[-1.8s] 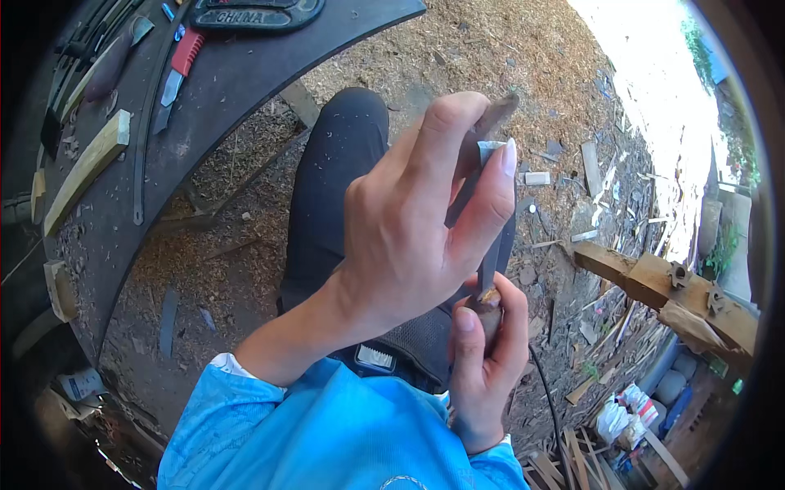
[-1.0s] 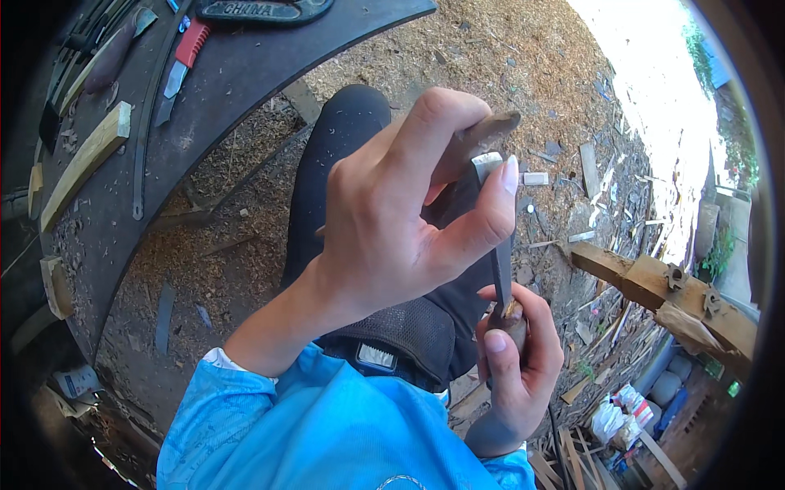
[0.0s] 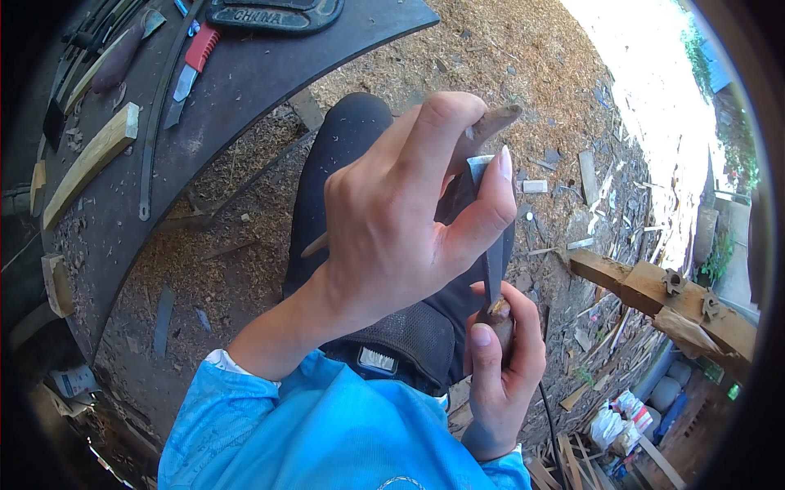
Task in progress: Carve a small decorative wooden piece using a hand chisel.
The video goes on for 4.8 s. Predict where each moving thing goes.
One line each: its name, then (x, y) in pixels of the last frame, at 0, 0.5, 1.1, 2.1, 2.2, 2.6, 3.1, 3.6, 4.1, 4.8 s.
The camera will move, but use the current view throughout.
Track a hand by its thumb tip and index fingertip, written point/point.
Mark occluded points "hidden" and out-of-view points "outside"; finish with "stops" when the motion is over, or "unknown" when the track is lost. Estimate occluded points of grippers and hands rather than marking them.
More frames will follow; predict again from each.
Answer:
carved wooden hair stick: (466, 146) (487, 180) (466, 155) (439, 169) (441, 169) (454, 152) (448, 157) (442, 163) (456, 174) (454, 145)
wood-handled chisel: (494, 295) (479, 300) (497, 301) (507, 299) (496, 296) (494, 299) (488, 288) (487, 295) (501, 288) (488, 287)
left hand: (499, 160)/(480, 112) (535, 184)/(500, 150) (514, 179)/(485, 128) (552, 248)/(492, 118) (562, 249)/(498, 111) (530, 196)/(487, 145) (526, 199)/(495, 180) (514, 188)/(483, 147) (531, 186)/(499, 165) (514, 161)/(479, 109)
right hand: (469, 328)/(489, 287) (437, 304)/(488, 274) (473, 337)/(490, 293) (499, 334)/(510, 285) (471, 330)/(499, 284) (459, 332)/(493, 285) (444, 303)/(496, 271) (452, 326)/(483, 279) (461, 302)/(510, 267) (456, 319)/(482, 275)

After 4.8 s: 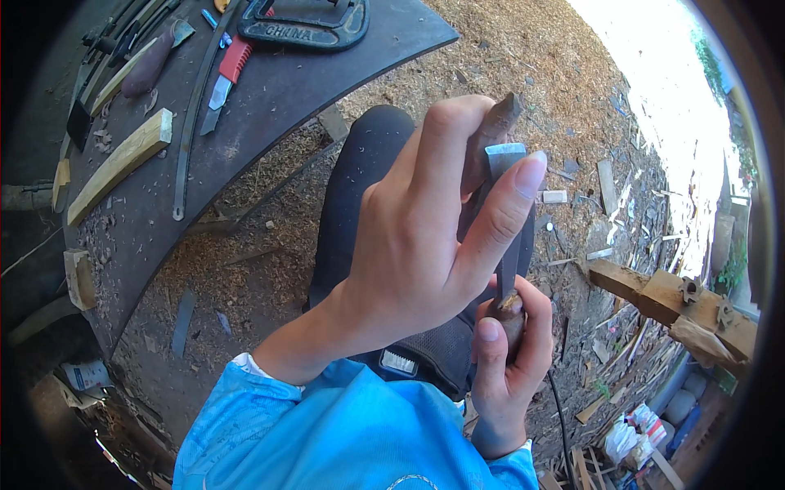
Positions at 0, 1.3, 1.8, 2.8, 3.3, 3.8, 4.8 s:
carved wooden hair stick: (476, 157) (469, 153) (479, 193) (463, 155) (476, 187) (472, 149) (487, 178)
wood-handled chisel: (507, 290) (495, 294) (495, 302) (498, 299) (499, 309) (496, 308) (524, 287)
left hand: (528, 171)/(497, 125) (529, 193)/(484, 99) (535, 192)/(501, 140) (506, 168)/(479, 133) (555, 206)/(511, 159) (510, 175)/(493, 143) (559, 209)/(521, 146)
right hand: (477, 320)/(501, 279) (466, 324)/(486, 283) (454, 310)/(496, 275) (474, 328)/(492, 291) (463, 322)/(499, 286) (464, 342)/(488, 298) (491, 315)/(519, 274)

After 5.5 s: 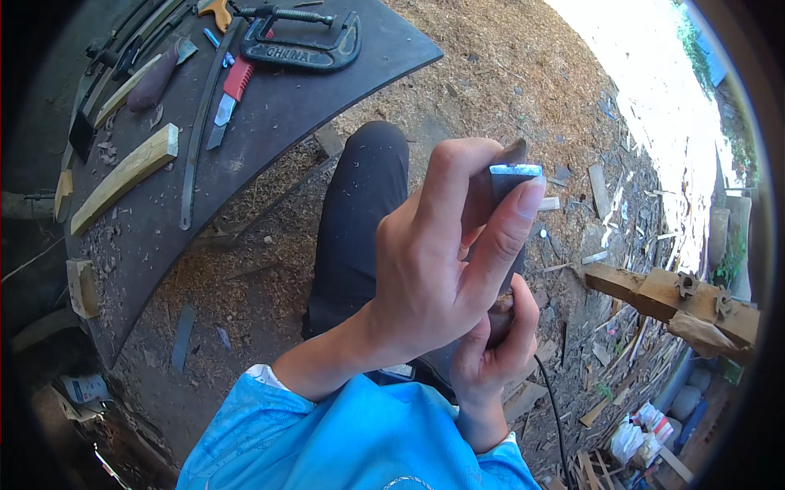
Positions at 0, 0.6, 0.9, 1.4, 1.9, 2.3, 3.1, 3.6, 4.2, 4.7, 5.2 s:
carved wooden hair stick: (478, 196) (454, 177) (466, 187) (455, 176) (424, 302) (433, 202) (471, 168) (486, 159) (520, 177) (527, 177) (432, 245)
wood-handled chisel: (503, 295) (491, 290) (503, 278) (496, 281) (542, 264) (534, 264) (503, 286) (489, 305) (496, 307) (502, 304) (584, 289)
left hand: (541, 196)/(507, 157) (507, 174)/(478, 146) (520, 183)/(486, 173) (502, 169)/(481, 161) (453, 131)/(505, 183) (407, 106)/(465, 194) (514, 177)/(493, 153) (513, 186)/(495, 147) (546, 213)/(526, 173) (547, 219)/(524, 186) (432, 157)/(484, 214)
right hand: (463, 305)/(502, 272) (469, 317)/(486, 277) (468, 290)/(504, 258) (468, 308)/(488, 270) (515, 284)/(538, 252) (521, 285)/(525, 252) (508, 315)/(511, 268) (471, 340)/(483, 292) (484, 331)/(498, 286) (476, 318)/(504, 279) (592, 317)/(577, 263)

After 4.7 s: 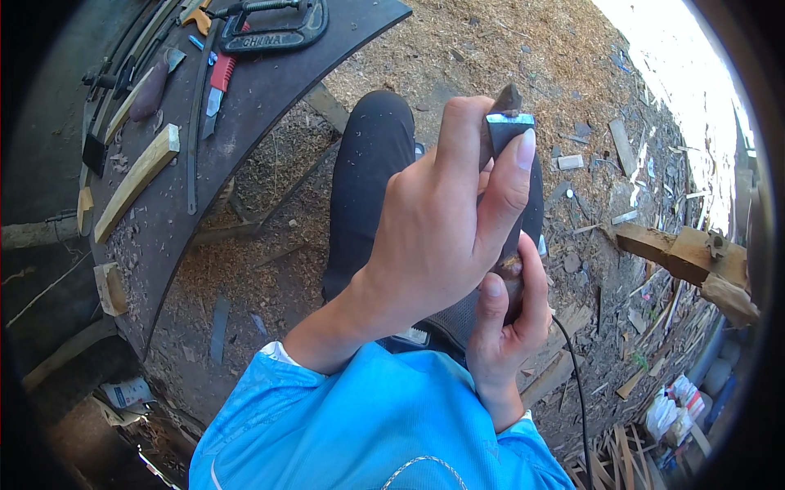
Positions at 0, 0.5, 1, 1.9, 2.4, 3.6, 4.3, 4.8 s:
carved wooden hair stick: (500, 108) (411, 194) (426, 161) (482, 80) (434, 150) (507, 188) (449, 122) (485, 84)
wood-handled chisel: (510, 258) (596, 235) (551, 226) (481, 236) (579, 212) (595, 131) (521, 229) (486, 264)
left hand: (529, 149)/(503, 120) (393, 103)/(468, 157) (406, 75)/(487, 125) (491, 112)/(485, 94) (353, 42)/(503, 73) (484, 112)/(522, 122) (431, 65)/(458, 30) (510, 127)/(473, 26)
right hand: (482, 274)/(510, 231) (606, 266)/(588, 208) (549, 253)/(555, 200) (460, 272)/(501, 199) (556, 239)/(585, 190) (560, 157)/(582, 114) (519, 262)/(522, 208) (460, 293)/(483, 238)

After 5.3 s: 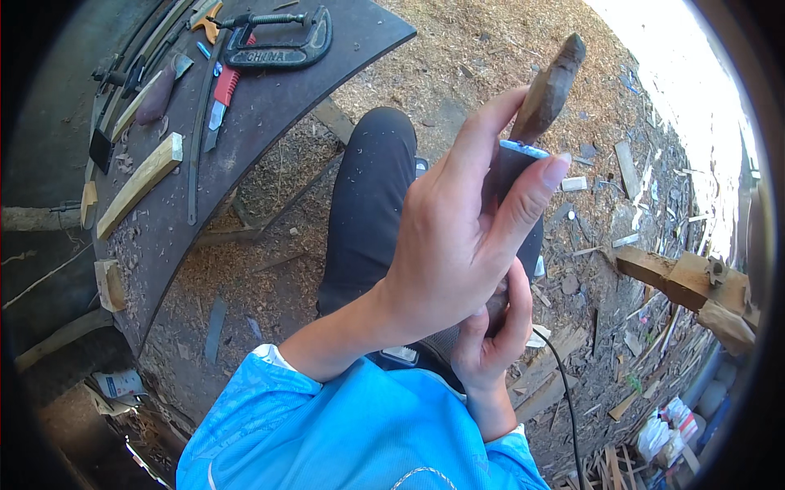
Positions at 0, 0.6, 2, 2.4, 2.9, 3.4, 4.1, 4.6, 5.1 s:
carved wooden hair stick: (527, 126) (504, 140) (469, 228) (499, 150) (381, 99) (423, 76) (415, 99) (448, 96) (451, 90)
wood-handled chisel: (500, 288) (513, 261) (563, 220) (566, 202) (503, 249) (486, 259) (479, 272) (476, 280) (482, 289)
left hand: (551, 173)/(524, 92) (523, 167)/(519, 136) (478, 261)/(446, 190) (463, 197)/(411, 99) (398, 104)/(428, 94) (417, 109)/(437, 88) (465, 165)/(428, 88) (473, 144)/(442, 91) (475, 139)/(440, 88)
right hand: (465, 297)/(508, 251) (482, 289)/(521, 245) (513, 264)/(560, 222) (523, 223)/(539, 198) (485, 273)/(485, 241) (477, 288)/(469, 261) (467, 305)/(463, 273) (449, 309)/(462, 274) (456, 323)/(463, 291)

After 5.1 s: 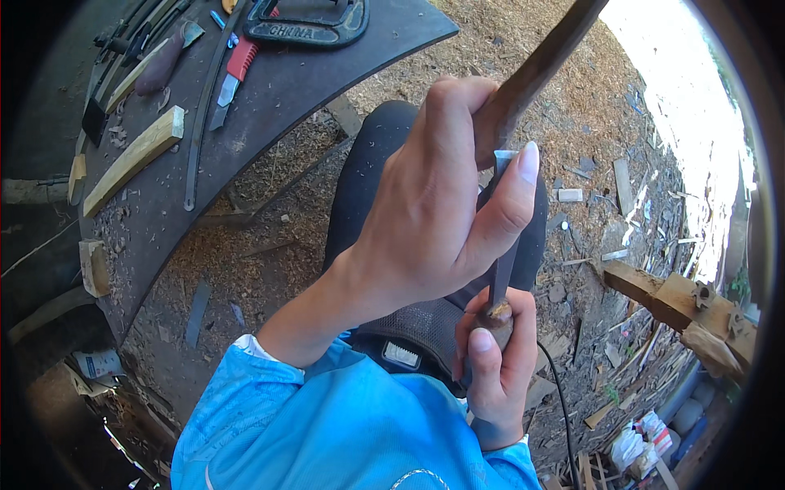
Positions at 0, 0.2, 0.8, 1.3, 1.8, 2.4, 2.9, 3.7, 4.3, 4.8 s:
carved wooden hair stick: (509, 100) (515, 104) (536, 114) (505, 126) (508, 172) (502, 170) stops
wood-handled chisel: (497, 300) (496, 307) (495, 307) (489, 260) (502, 238) (502, 236) (504, 239) (499, 230) stops
left hand: (527, 156)/(496, 95) (533, 169)/(510, 115) (532, 174)/(520, 106) (520, 158)/(498, 138) (510, 183)/(497, 184) stops
right hand: (470, 334)/(476, 301) (462, 335)/(475, 301) (470, 334)/(476, 308) (477, 273)/(472, 268) (501, 240)/(491, 255) (500, 237)/(491, 252) (505, 241)/(495, 258) (500, 232)/(489, 250) stops

